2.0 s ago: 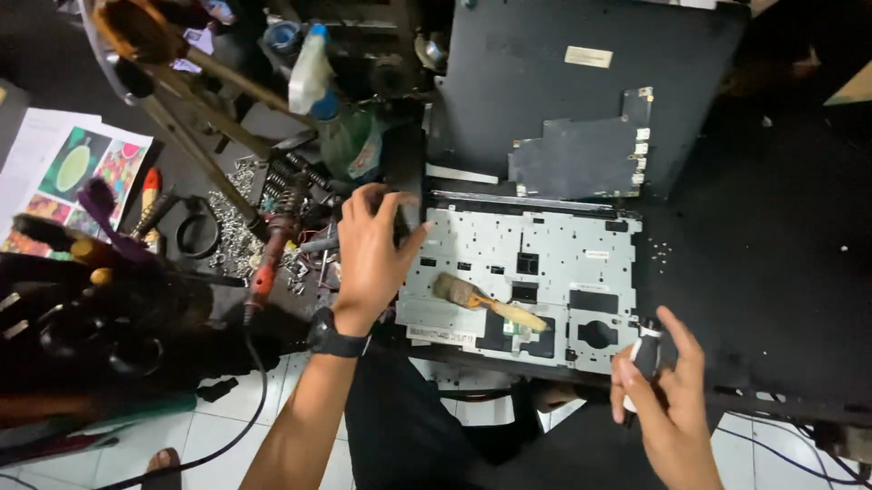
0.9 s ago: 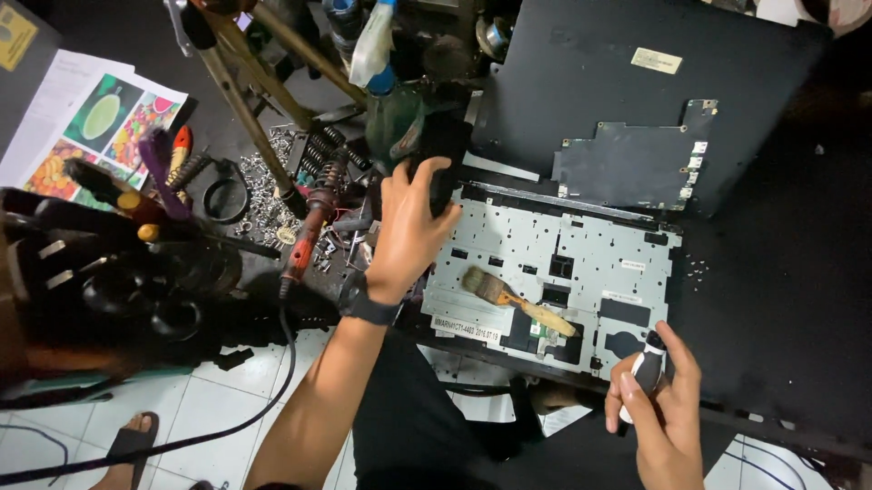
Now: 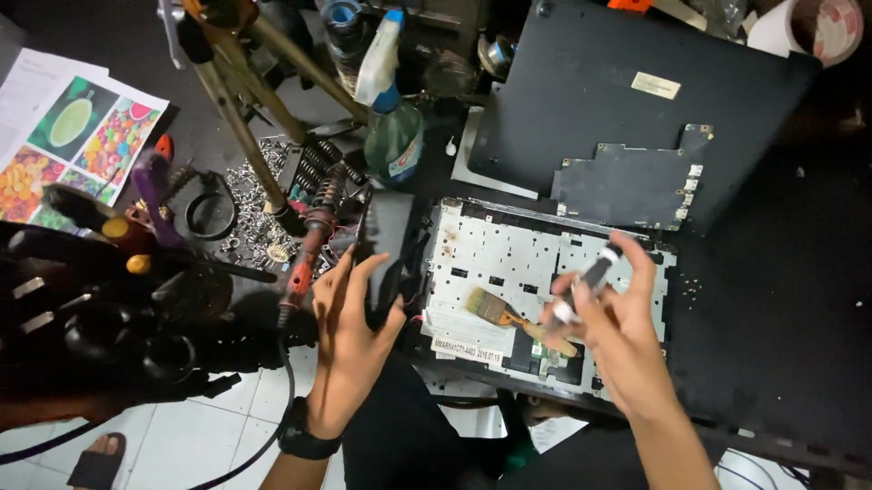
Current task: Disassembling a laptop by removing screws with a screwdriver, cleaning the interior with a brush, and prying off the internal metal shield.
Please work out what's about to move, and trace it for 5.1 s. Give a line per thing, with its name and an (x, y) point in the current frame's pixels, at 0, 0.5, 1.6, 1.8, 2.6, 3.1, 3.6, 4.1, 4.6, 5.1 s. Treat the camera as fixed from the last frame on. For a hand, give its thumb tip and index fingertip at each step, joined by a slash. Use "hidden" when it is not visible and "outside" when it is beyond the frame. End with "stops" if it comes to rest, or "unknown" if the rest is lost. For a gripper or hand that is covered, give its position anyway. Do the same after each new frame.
black and white screwdriver: (586, 283) (502, 170) (493, 152) (491, 154) (457, 165) (460, 165) (460, 168) (462, 164) stops
left hand: (396, 303)/(382, 261) (411, 313)/(392, 274) (395, 431)/(358, 414) stops
right hand: (575, 293)/(609, 233) (485, 181)/(527, 134) (477, 161)/(515, 120) (473, 165)/(511, 120) (443, 181)/(460, 138) (444, 184)/(463, 135) (444, 196)/(464, 136) (452, 188)/(470, 132) (451, 187)/(460, 133) (449, 188)/(469, 130)

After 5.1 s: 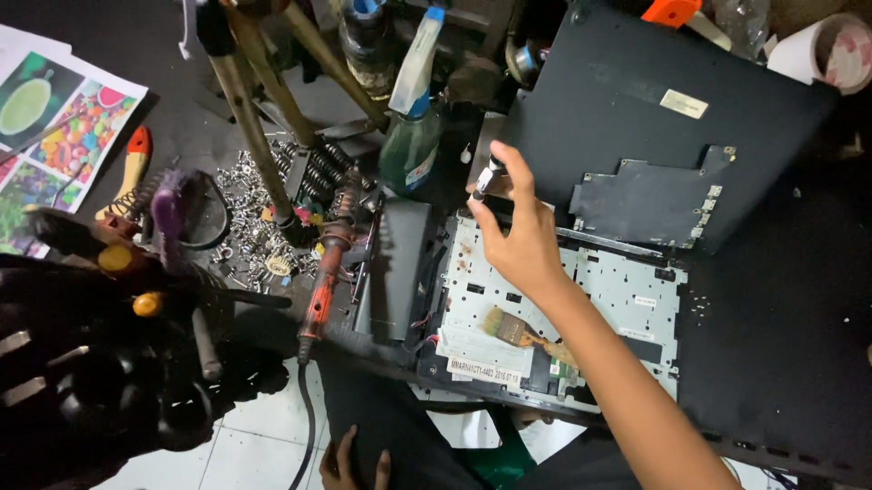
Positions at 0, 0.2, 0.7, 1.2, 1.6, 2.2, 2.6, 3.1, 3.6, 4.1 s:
black and white screwdriver: (486, 178) (491, 176) (493, 175) (499, 177) (495, 180) (662, 259) (746, 434) outside outside outside
left hand: (388, 446)/(352, 430) (387, 445)/(353, 430) (386, 445)/(354, 428) (389, 442)/(355, 429) (389, 444)/(356, 426) (421, 434)/(425, 420) (631, 440)/(647, 451) (760, 394)/(755, 382) (709, 303)/(714, 291) (708, 305)/(713, 292)
right hand: (468, 206)/(496, 146) (475, 203)/(500, 143) (474, 204)/(500, 141) (471, 208)/(513, 145) (473, 206)/(503, 142) (614, 280)/(702, 217) (695, 450)/(794, 407) outside outside outside

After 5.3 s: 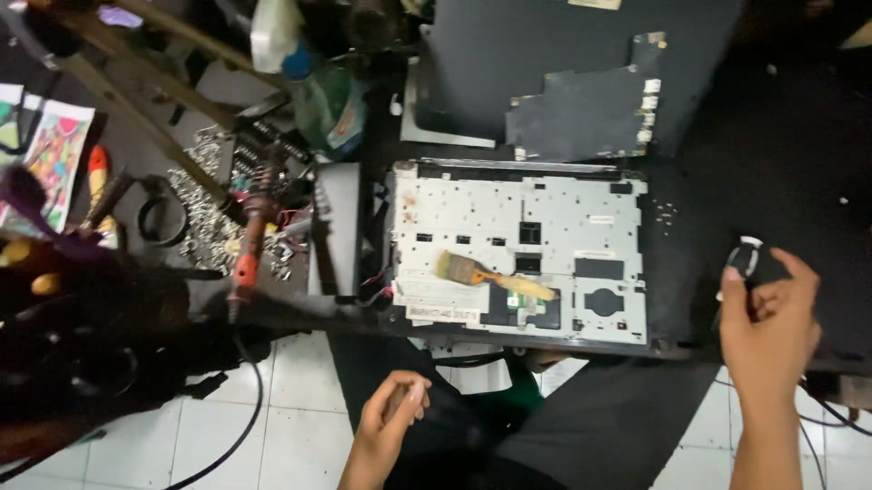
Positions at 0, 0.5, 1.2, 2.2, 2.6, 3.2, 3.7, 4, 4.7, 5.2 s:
wooden-handled paintbrush: (493, 278) (493, 278) (577, 304) (545, 392) (543, 395) (549, 394) (553, 394) (554, 394) (553, 395) (538, 401)
black rectangular box: (335, 229) (335, 229) (335, 229) (354, 227) (357, 222) stops
left hand: (416, 386)/(430, 389) (390, 345)/(379, 322) (372, 321)/(282, 321) (384, 264)/(364, 237) (377, 259)/(363, 234) (379, 261)/(361, 234) (376, 284)/(374, 255) (374, 295)/(369, 282) (365, 298)/(359, 291) (357, 341)/(341, 338)
right hand: (733, 278)/(775, 255) (608, 299)/(618, 272) (584, 338)/(596, 307) (535, 352)/(545, 356) (533, 348)/(556, 365) (534, 354)/(559, 363) (535, 355)/(558, 365) (537, 356)/(557, 363) (535, 355)/(550, 361) (543, 354)/(555, 363)

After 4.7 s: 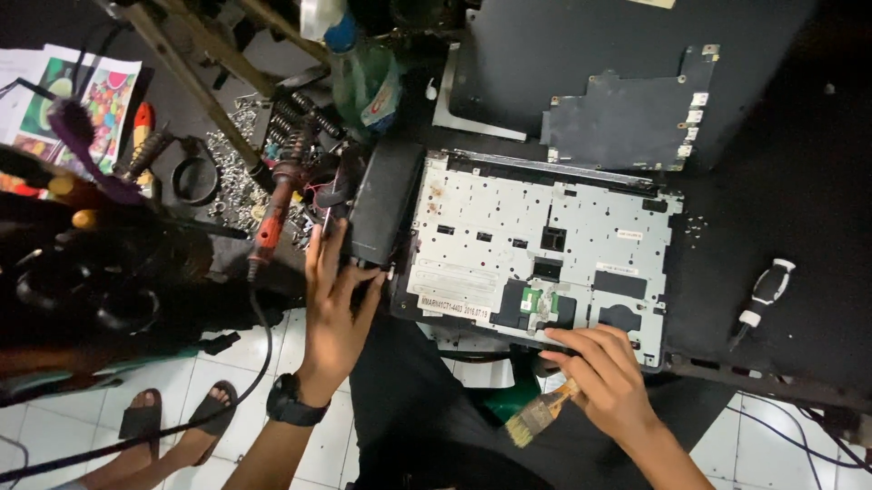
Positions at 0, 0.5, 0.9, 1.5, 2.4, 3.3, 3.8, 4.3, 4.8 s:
wooden-handled paintbrush: (556, 400) (541, 404) (545, 423) (591, 341) (455, 236) (463, 241) (544, 165) (578, 180) (621, 201)
laptop chassis with metal shield: (540, 259) (539, 259) (537, 275) (533, 282) stops
left hand: (380, 279)/(375, 271) (368, 320)/(352, 315) (416, 328)/(420, 324) (395, 367)/(409, 372) (385, 408)/(373, 395) stops
right hand: (543, 359)/(558, 367) (551, 358)/(562, 369) (550, 374)/(559, 380) (629, 363)/(601, 343) (457, 219)/(459, 222) (472, 218)/(463, 222) (553, 180)/(533, 185) (578, 189)/(561, 199) (631, 190)/(624, 198)

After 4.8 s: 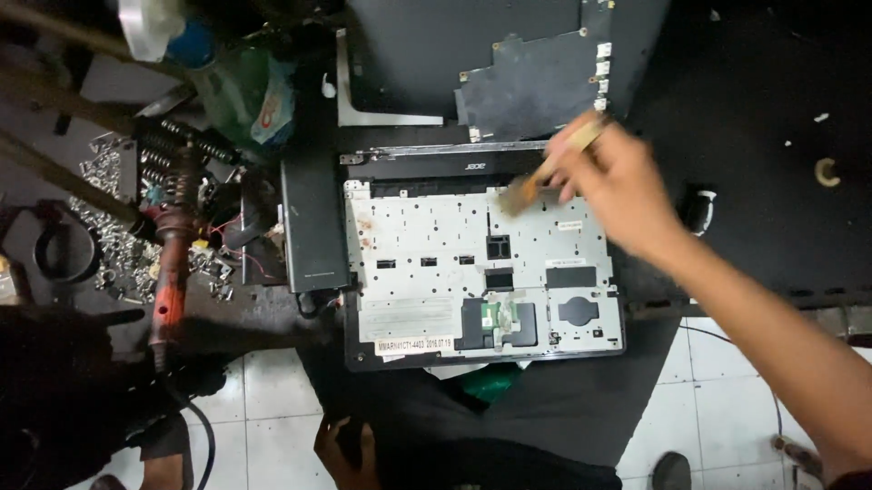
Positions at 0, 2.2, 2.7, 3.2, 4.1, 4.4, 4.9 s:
wooden-handled paintbrush: (548, 169) (648, 265) (649, 174) (524, 329) (493, 322) (498, 314) (494, 286)
black rectangular box: (315, 222) (315, 222) (315, 222) (315, 222) (313, 205) (288, 214) (280, 215)
right hand: (555, 157)/(550, 166) (664, 262)/(643, 267) (654, 181)/(653, 175) (528, 331)/(519, 321) (487, 338)/(486, 321) (495, 326)/(492, 314) (498, 287)/(492, 289)

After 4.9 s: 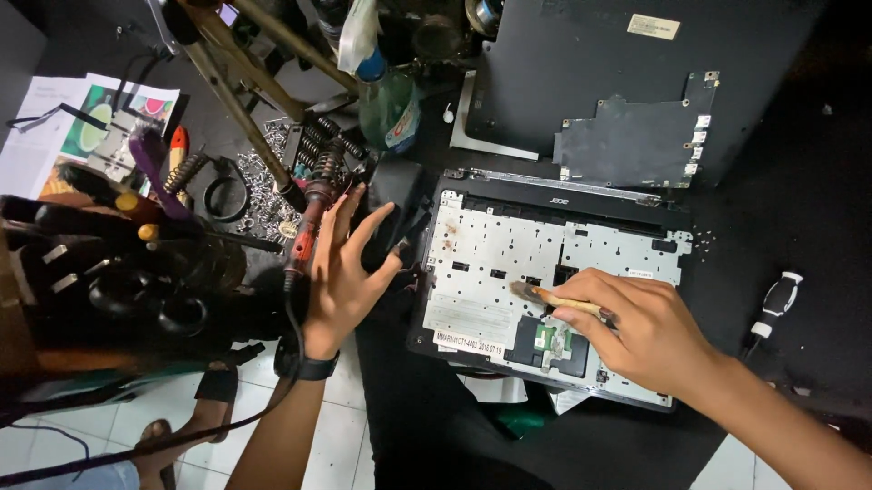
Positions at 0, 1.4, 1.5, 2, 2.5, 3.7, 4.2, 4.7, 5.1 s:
wooden-handled paintbrush: (559, 302) (554, 316) (553, 316) (490, 295) (441, 261) (481, 214) (568, 212) (645, 255) (601, 387)
black rectangular box: (386, 208) (399, 186) (403, 181) (401, 185) (397, 186) (404, 175) stops
left hand: (392, 252)/(391, 209) (395, 217)/(380, 186) (397, 212)/(381, 185) (401, 213)/(392, 187) (410, 220)/(398, 196) (402, 218)/(412, 201) (416, 279)/(427, 266) (378, 381)/(385, 400) (396, 407)/(376, 385)
right hand: (562, 304)/(556, 305) (562, 320)/(554, 320) (557, 325)/(552, 317) (509, 283)/(499, 288) (447, 245)/(445, 254) (488, 250)/(486, 261) (573, 220)/(555, 228) (654, 255)/(645, 260) (624, 377)/(617, 380)

